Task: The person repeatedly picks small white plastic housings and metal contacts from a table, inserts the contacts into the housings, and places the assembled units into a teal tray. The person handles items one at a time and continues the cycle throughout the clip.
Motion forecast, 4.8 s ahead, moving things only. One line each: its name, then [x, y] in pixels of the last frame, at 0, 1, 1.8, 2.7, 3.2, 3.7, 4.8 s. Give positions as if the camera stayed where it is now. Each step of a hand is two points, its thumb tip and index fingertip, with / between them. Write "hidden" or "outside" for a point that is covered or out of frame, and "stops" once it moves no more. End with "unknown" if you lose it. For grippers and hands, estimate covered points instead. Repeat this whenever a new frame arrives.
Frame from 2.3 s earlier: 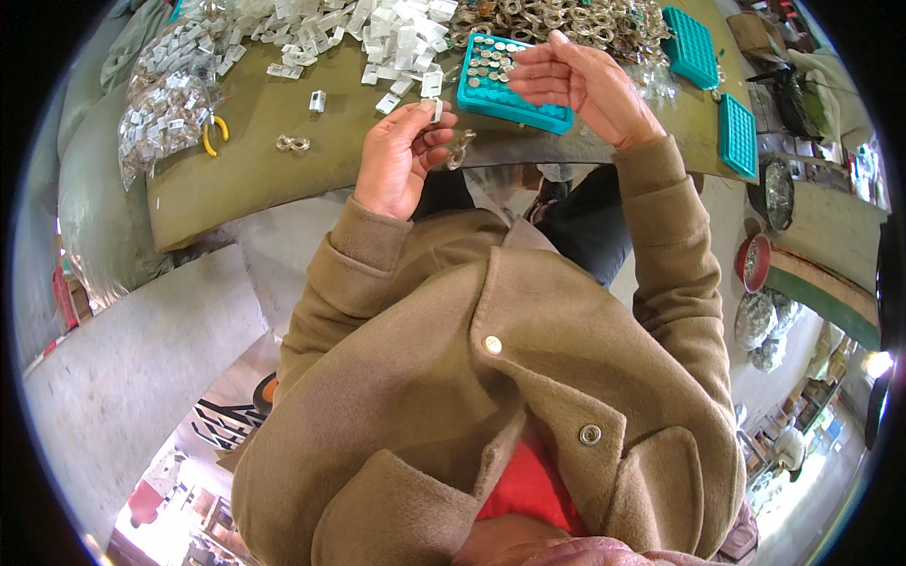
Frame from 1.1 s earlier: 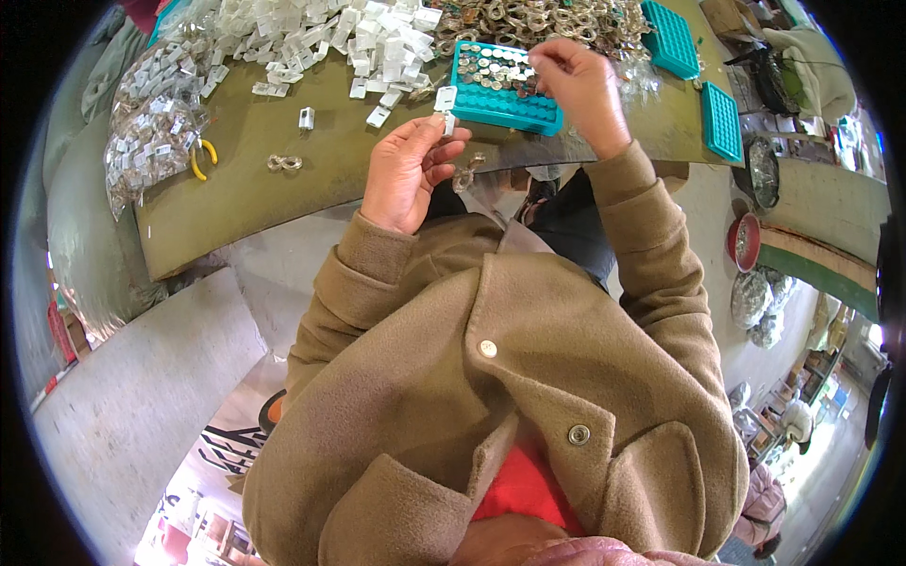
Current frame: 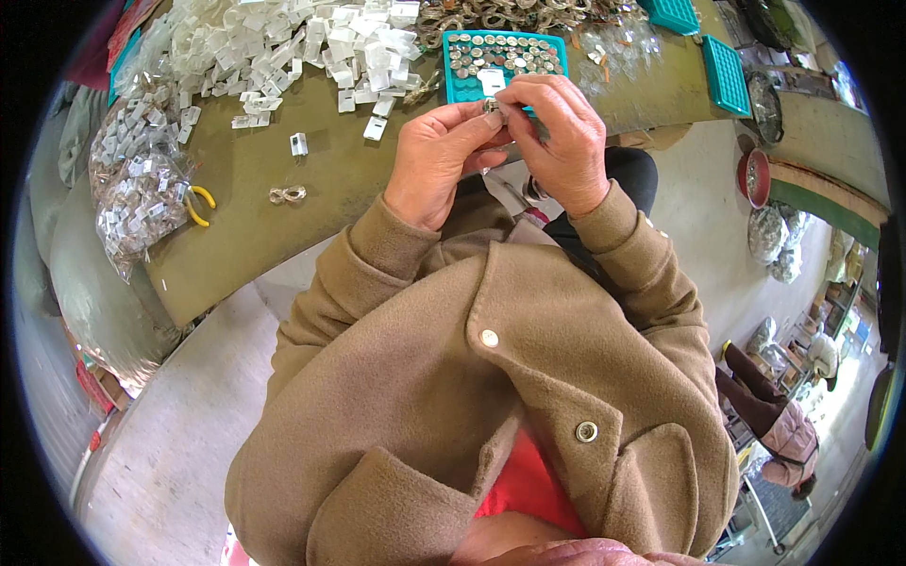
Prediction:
white plastic housing with LED wire string: [491, 96] [543, 149] [565, 167] [553, 167] [547, 158] [540, 159] [320, 143]
left hand: [490, 114]/[502, 107] [524, 153]/[538, 140] [543, 151]/[556, 167] [550, 162]/[558, 165] [532, 145]/[554, 156] [523, 146]/[539, 159] [333, 146]/[327, 139]
right hand: [512, 106]/[506, 95] [543, 134]/[526, 142] [564, 178]/[564, 148] [581, 139]/[589, 117] [587, 135]/[589, 131] [556, 162]/[558, 155] [446, 100]/[445, 93]

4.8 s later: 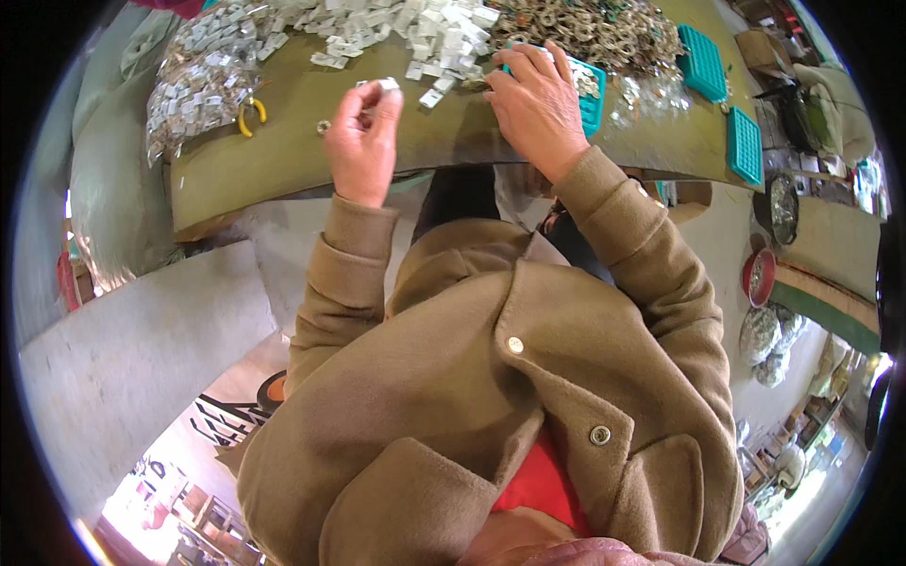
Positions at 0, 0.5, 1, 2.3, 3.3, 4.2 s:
white plastic housing with LED wire string: [386, 88] [351, 86] stops
coiled LED wire with green circuit board: hidden hidden [463, 111] [516, 161] [509, 166] [518, 172]
white hinged plastic housing: [430, 99] [430, 99] [430, 99] [430, 99] [429, 94] [506, 123]
left hand: [396, 94]/[392, 90] [347, 99]/[329, 81] [442, 96]/[460, 88] [515, 137]/[516, 136] [444, 88]/[428, 82] [484, 125]/[499, 113]
right hand: [499, 92]/[500, 87] [491, 61]/[489, 56] [484, 120]/[473, 108] [536, 139]/[539, 137] [512, 147]/[514, 146] [530, 136]/[524, 140]

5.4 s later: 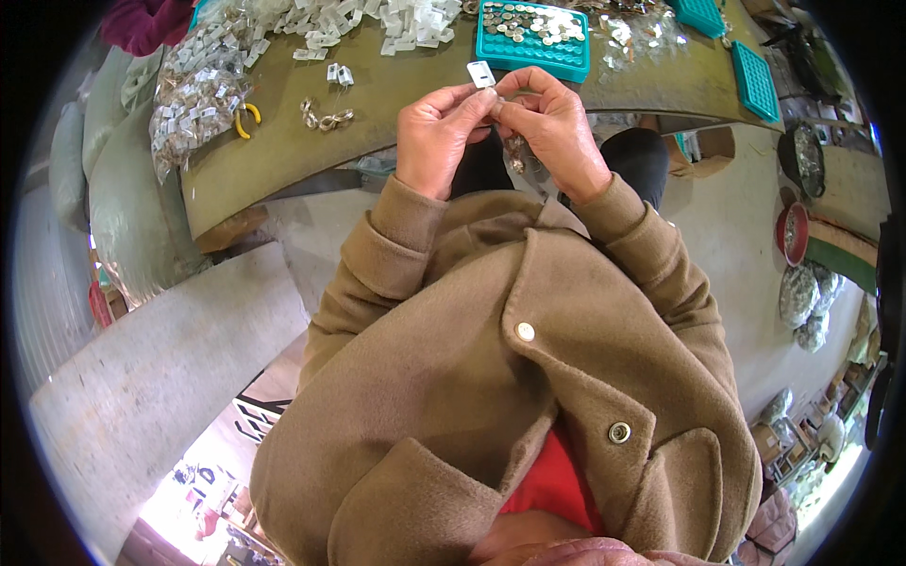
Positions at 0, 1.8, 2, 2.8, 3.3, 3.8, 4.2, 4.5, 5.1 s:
coiled LED wire with green circuit board: [512, 141] [519, 130] [527, 130] [515, 120] [498, 110] [544, 100] [534, 86] [535, 90] [516, 96]
white hinged plastic housing: [483, 79] [499, 63] [505, 78] [472, 68] [488, 71] [503, 83] [531, 89] [534, 88] [527, 91]
left hand: [482, 92]/[489, 87] [490, 82]/[501, 75] [495, 94]/[505, 77] [456, 83]/[475, 65] [468, 86]/[488, 79] [477, 87]/[503, 87] [504, 93]/[520, 91] [510, 103]/[519, 92] [516, 108]/[521, 101]
right hand: [498, 105]/[496, 96] [507, 93]/[504, 91] [514, 96]/[508, 95] [518, 107]/[521, 102] [515, 116]/[516, 107] [554, 92]/[549, 88] [541, 88]/[539, 86] [544, 90]/[544, 84] [531, 99]/[533, 94]

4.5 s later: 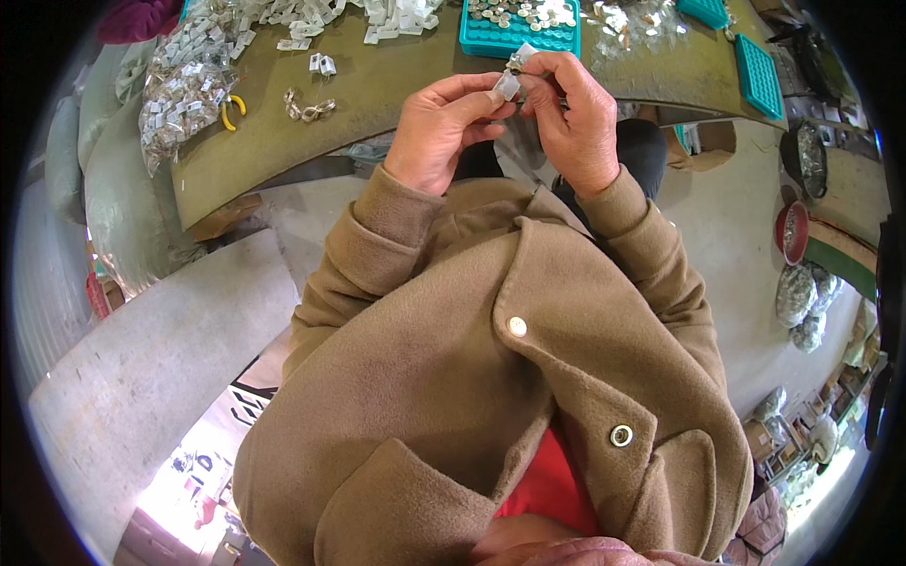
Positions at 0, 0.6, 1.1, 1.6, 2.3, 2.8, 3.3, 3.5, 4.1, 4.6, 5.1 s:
coiled LED wire with green circuit board: [518, 78] [499, 84] [496, 86] [525, 73] [523, 67] [502, 104] [515, 120] [540, 134] [547, 119] [532, 132] [531, 132]
white hinged plastic housing: [512, 76] [505, 78] [502, 86] [517, 82] [509, 84] [495, 74] [505, 85] [514, 93] [501, 76] [465, 178] hidden
left hand: [492, 91]/[503, 80] [499, 96]/[506, 89] [489, 99]/[499, 94] [475, 84]/[501, 86] [483, 85]/[506, 90] [476, 77]/[494, 79] [484, 86]/[503, 91] [493, 89]/[512, 94] [486, 79]/[508, 72] [460, 172]/[464, 181] [404, 138]/[402, 131]
right hand: [528, 78]/[528, 71] [514, 88]/[515, 82] [512, 93]/[512, 85] [530, 80]/[528, 75] [539, 75]/[537, 64] [522, 114]/[517, 103] [526, 119]/[521, 112] [554, 103]/[545, 100] [563, 93]/[560, 91] [533, 119]/[536, 120] [534, 119]/[533, 118]

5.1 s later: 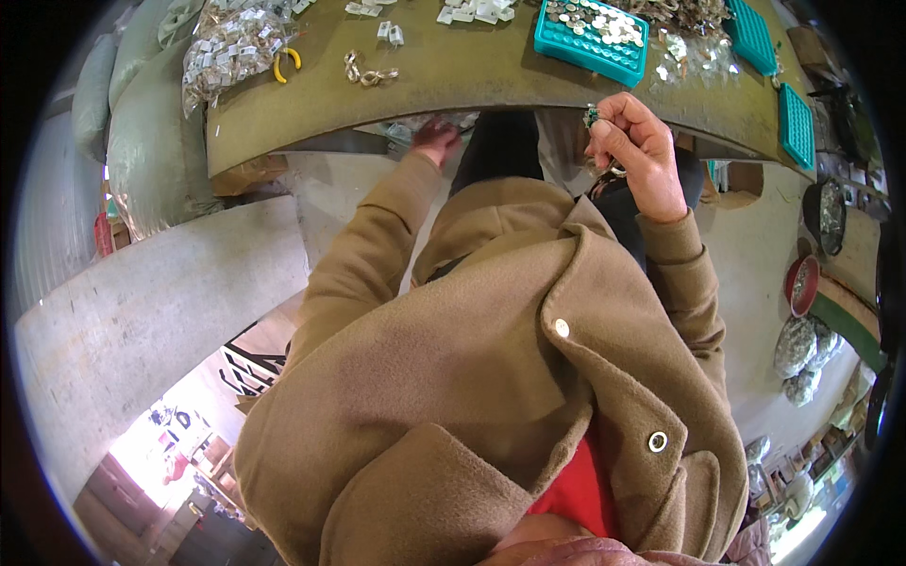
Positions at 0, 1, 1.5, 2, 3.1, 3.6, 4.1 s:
coiled LED wire with green circuit board: [592, 136] [586, 125] [566, 92] [568, 84] [590, 105] [585, 104] [580, 114]
white hinged plastic housing: hidden outside outside [546, 30] [557, 50] [572, 40] [561, 45]
left hand: [449, 125]/[448, 118] outside outside [548, 37]/[552, 28] [557, 67]/[565, 50] [560, 63]/[563, 39] [553, 59]/[557, 53]
right hand: [597, 124]/[596, 123] [587, 108]/[591, 111] [564, 83]/[567, 86] [579, 45]/[573, 50] [602, 67]/[597, 70] [584, 71]/[583, 76] [571, 74]/[572, 70]

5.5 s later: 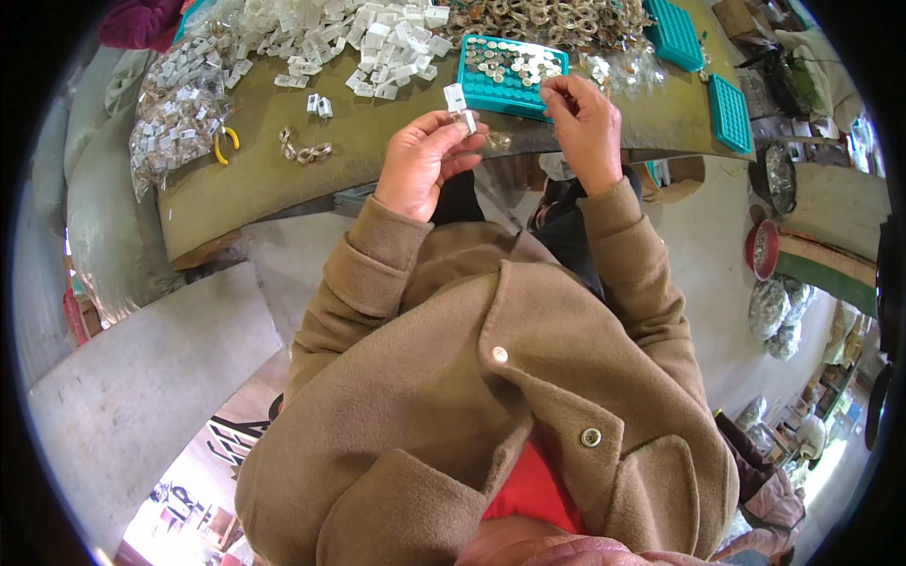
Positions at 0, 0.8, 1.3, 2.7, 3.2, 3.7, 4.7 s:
coiled LED wire with green circuit board: [490, 139] [500, 139] [495, 144] hidden hidden hidden [535, 134]
white hinged plastic housing: [460, 109] [472, 104] [464, 102] hidden hidden hidden [540, 115]
left hand: [459, 123]/[471, 117] [465, 116]/[481, 111] [469, 113]/[482, 113] [482, 93]/[486, 100] [488, 92]/[496, 98] [487, 110]/[493, 117] [532, 144]/[537, 119]
right hand: [546, 93]/[547, 90] [512, 80]/[501, 68] [510, 82]/[516, 81] [523, 51]/[514, 38] [526, 49]/[524, 42] [504, 95]/[501, 81] [551, 134]/[540, 90]

